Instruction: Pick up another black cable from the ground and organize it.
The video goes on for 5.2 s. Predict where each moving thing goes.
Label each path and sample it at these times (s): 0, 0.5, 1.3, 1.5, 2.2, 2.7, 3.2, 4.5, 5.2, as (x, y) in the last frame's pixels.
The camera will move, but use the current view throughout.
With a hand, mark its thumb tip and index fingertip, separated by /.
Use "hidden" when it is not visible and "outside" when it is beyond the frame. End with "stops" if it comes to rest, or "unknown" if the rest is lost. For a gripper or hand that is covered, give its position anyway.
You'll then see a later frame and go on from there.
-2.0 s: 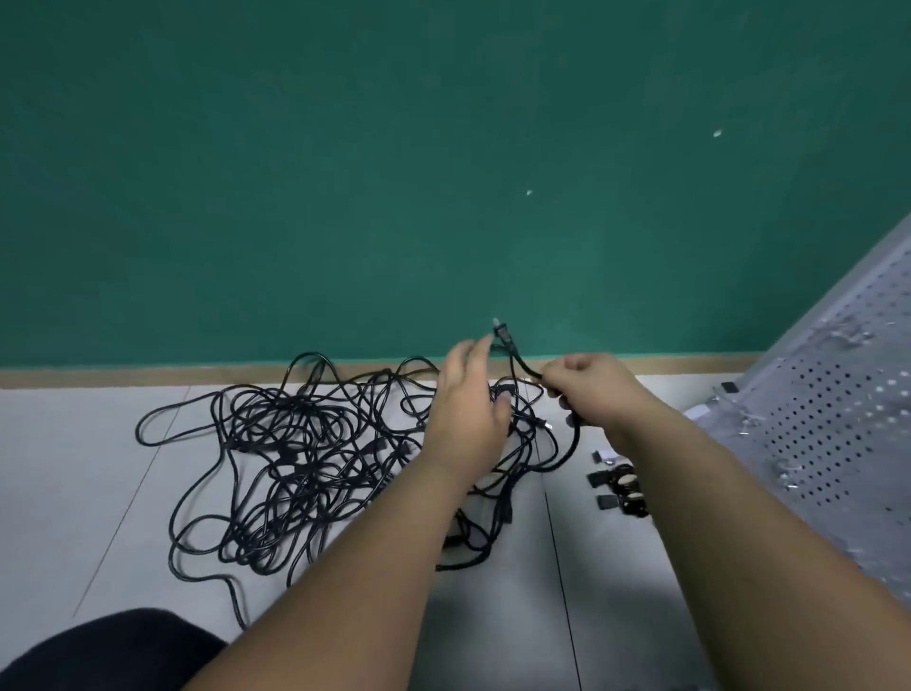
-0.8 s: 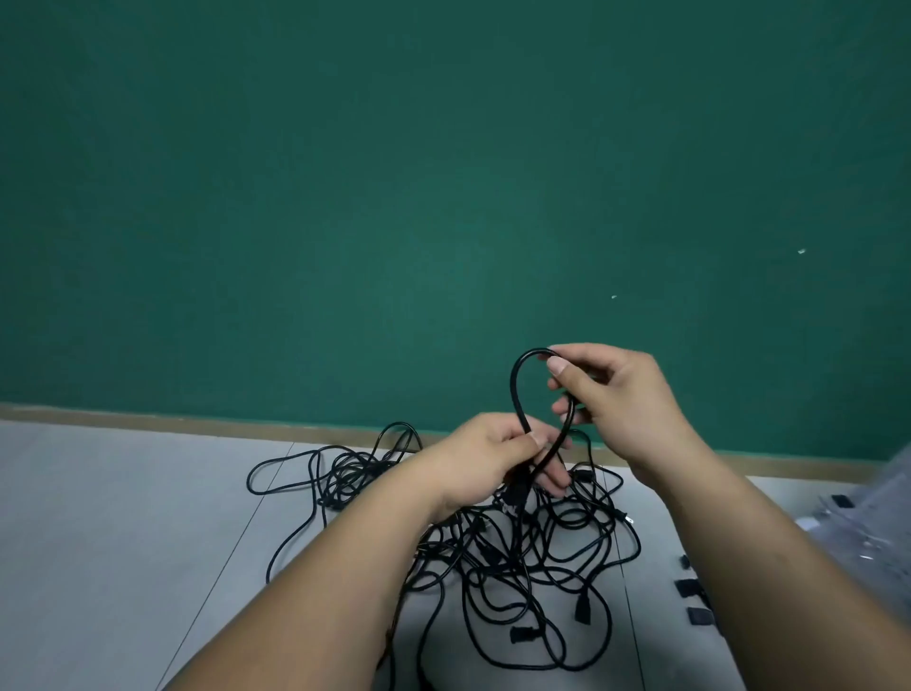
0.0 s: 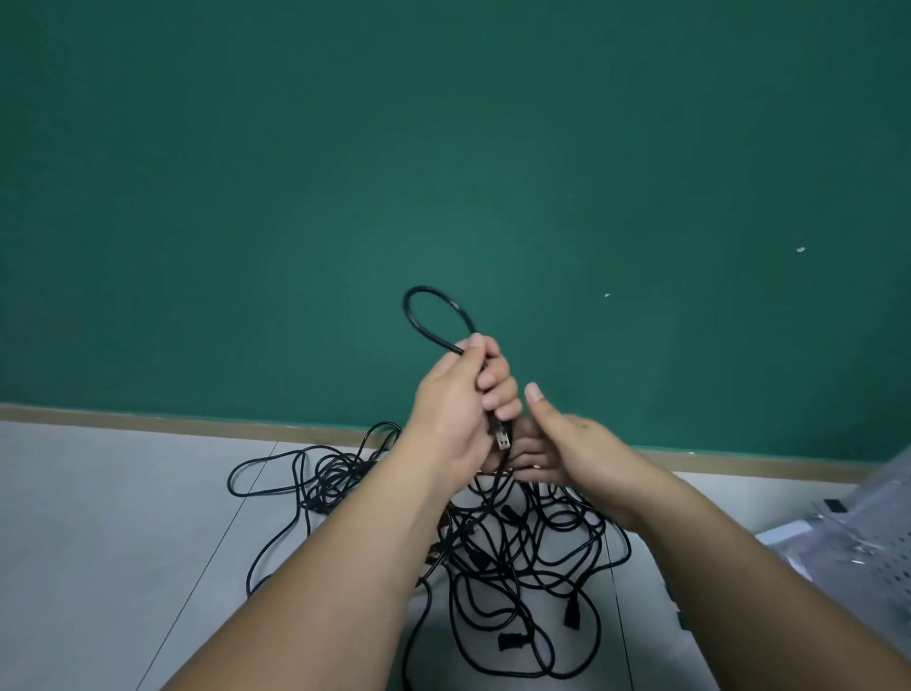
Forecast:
black power cable: (470, 356) (453, 355) (495, 364) (486, 364) (553, 410) (564, 418) (573, 408) (492, 354) (471, 351)
left hand: (482, 342)/(496, 356) (446, 336)/(464, 353) (508, 384)/(522, 372) (487, 389)/(508, 379) (556, 438)/(582, 421) (588, 437)/(586, 454) (568, 429)/(577, 433) (507, 349)/(521, 370) (471, 353)/(483, 371)
right hand: (528, 389)/(494, 443) (544, 373)/(546, 379) (561, 396)/(553, 403) (551, 386)/(545, 391) (590, 348)/(567, 328) (580, 341)/(549, 344) (590, 338)/(589, 337) (529, 389)/(496, 434) (558, 358)/(545, 368)

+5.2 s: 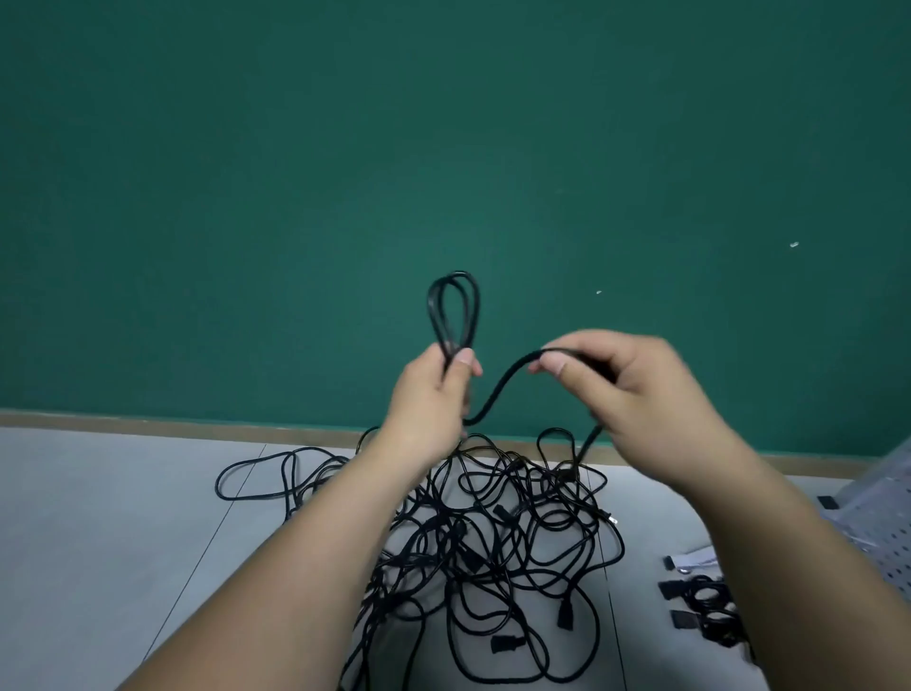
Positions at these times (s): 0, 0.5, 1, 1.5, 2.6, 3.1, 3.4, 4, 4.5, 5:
black power cable: (458, 353) (561, 405) (514, 380) (548, 398) (561, 410) (562, 407) (556, 404) (566, 429) (560, 422) (445, 370)
left hand: (459, 354)/(472, 373) (574, 407)/(581, 437) (525, 373)/(524, 411) (553, 403)/(560, 413) (570, 424)/(584, 420) (575, 414)/(579, 422) (569, 411)/(574, 406) (576, 426)/(585, 428) (580, 421)/(568, 455) (458, 346)/(472, 371)
right hand: (547, 360)/(534, 371) (562, 365)/(594, 350) (586, 346)/(558, 353) (600, 351)/(557, 359) (576, 347)/(558, 316) (561, 351)/(568, 340) (559, 348)/(570, 346) (581, 359)/(565, 356) (572, 366)/(555, 357) (495, 421)/(482, 473)

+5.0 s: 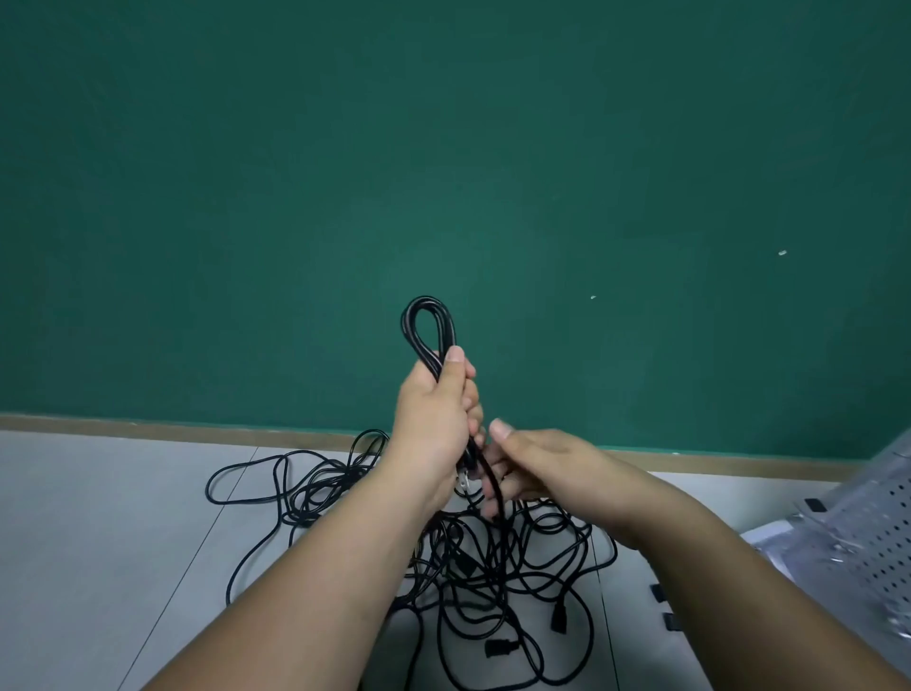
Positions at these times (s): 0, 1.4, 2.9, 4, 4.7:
black power cable: (443, 373) (526, 407) (400, 342) (484, 378) (516, 397)
left hand: (455, 350)/(469, 374) (538, 413)/(542, 422) (414, 327)/(412, 335) (511, 374)/(509, 389) (537, 392)/(544, 407)
right hand: (492, 424)/(479, 476) (568, 352)/(567, 376) (520, 447)/(522, 463) (575, 347)/(555, 368) (559, 373)/(546, 384)

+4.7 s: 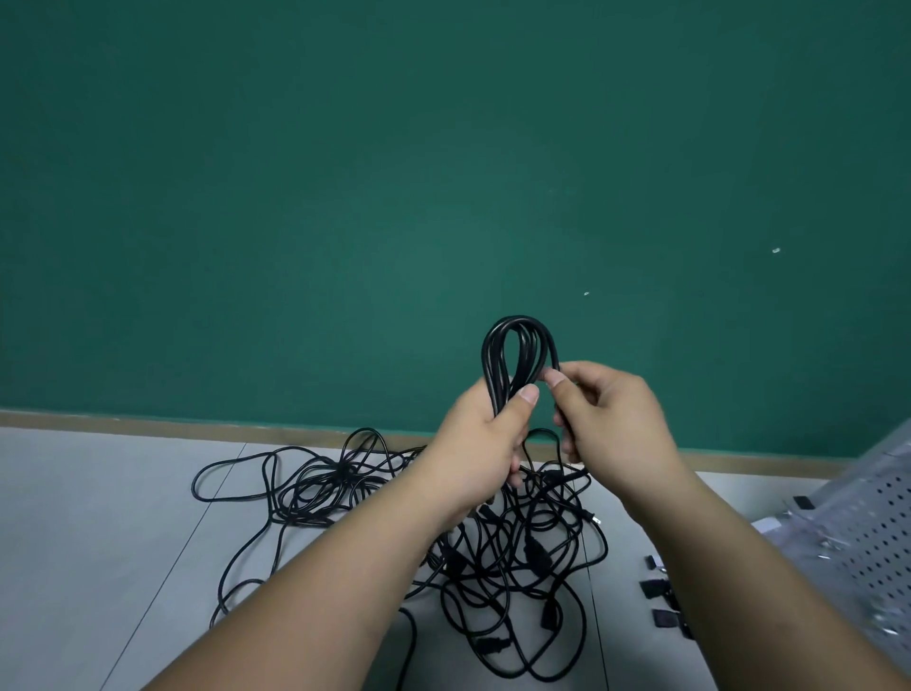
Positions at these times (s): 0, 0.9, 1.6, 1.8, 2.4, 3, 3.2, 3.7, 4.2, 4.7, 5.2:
black power cable: (508, 395) (474, 379) (414, 367) (406, 363) (529, 407) (575, 496) (578, 459) (484, 407) (511, 414) (535, 412) (548, 447)
left hand: (529, 390)/(536, 405) (492, 363)/(513, 376) (431, 347)/(437, 350) (428, 347)/(430, 358) (578, 406)/(562, 435) (571, 529)/(578, 531) (603, 503)/(587, 499) (503, 430)/(489, 410) (501, 430)/(488, 419) (552, 434)/(546, 424) (560, 475)/(528, 457)
right hand: (552, 370)/(539, 382) (525, 416)/(520, 418) (500, 451)/(503, 469) (508, 453)/(508, 463) (559, 416)/(558, 397) (584, 438)/(583, 427) (593, 450)/(590, 439) (512, 453)/(531, 467) (519, 455)/(536, 456) (521, 427)/(531, 419) (535, 426)/(546, 390)

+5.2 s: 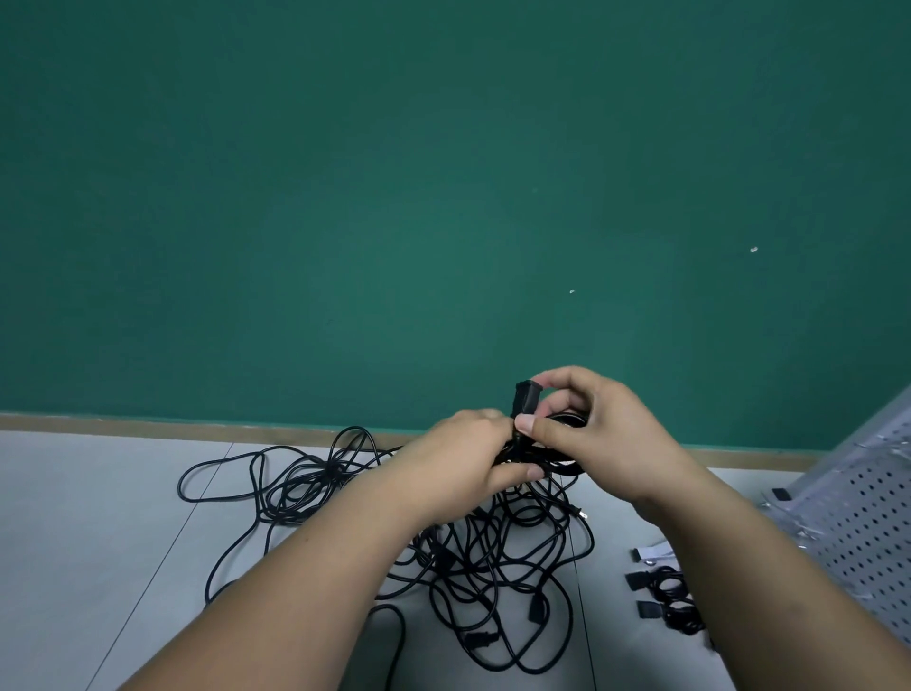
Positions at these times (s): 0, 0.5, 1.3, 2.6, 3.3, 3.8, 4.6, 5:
black power cable: (532, 442) (531, 422) (534, 427) (530, 434) (543, 397) (520, 381) (521, 378) (534, 388)
left hand: (544, 468)/(513, 452) (518, 409)/(516, 426) (555, 473)/(530, 444) (531, 469)/(512, 444) (545, 406)/(534, 381) (519, 395)/(497, 398) (528, 378)/(522, 395) (516, 378)/(527, 402)
right hand: (519, 420)/(530, 386) (521, 391)/(538, 376) (535, 396)/(546, 363) (506, 441)/(507, 424) (545, 401)/(532, 399) (521, 377)/(516, 365) (553, 351)/(538, 350) (530, 360)/(533, 348)

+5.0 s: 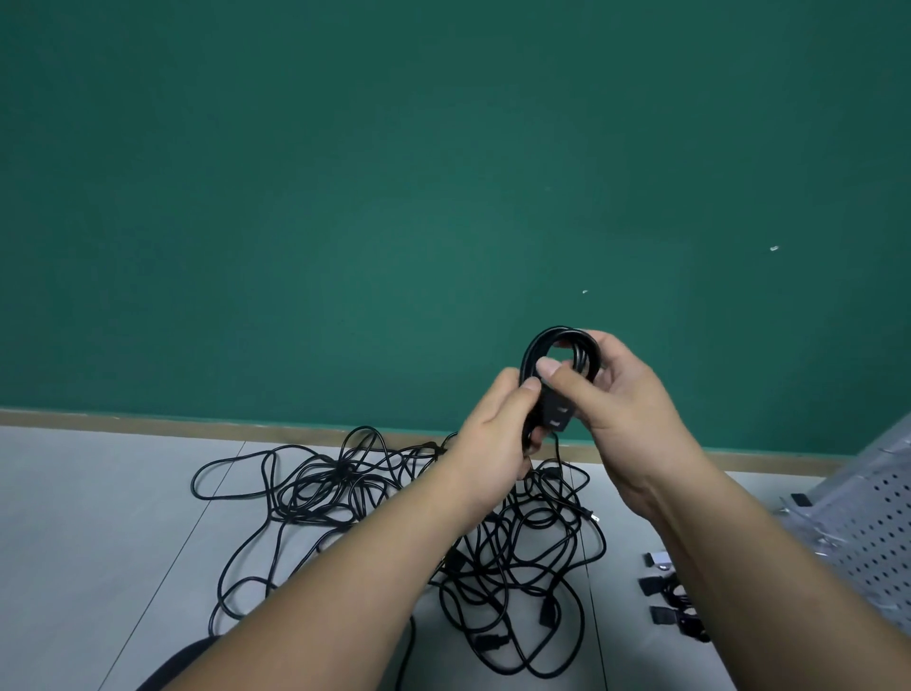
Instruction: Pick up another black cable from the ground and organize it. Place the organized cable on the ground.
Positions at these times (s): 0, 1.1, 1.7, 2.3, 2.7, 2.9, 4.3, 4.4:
black power cable: (548, 390) (578, 421) (631, 485) (718, 604) outside (764, 684) (759, 644) (750, 639)
left hand: (529, 380)/(541, 404) (588, 455)/(587, 437) (626, 513)/(629, 484) (680, 633)/(649, 583) outside/(700, 659) outside/(720, 655) (596, 661)/(601, 644) (576, 653)/(577, 637)
right hand: (544, 362)/(547, 350) (574, 361)/(574, 367) (609, 411)/(615, 421) (683, 553)/(673, 574) (701, 668)/(685, 683) (708, 686)/(706, 689) (717, 652)/(759, 675) (693, 634)/(727, 641)

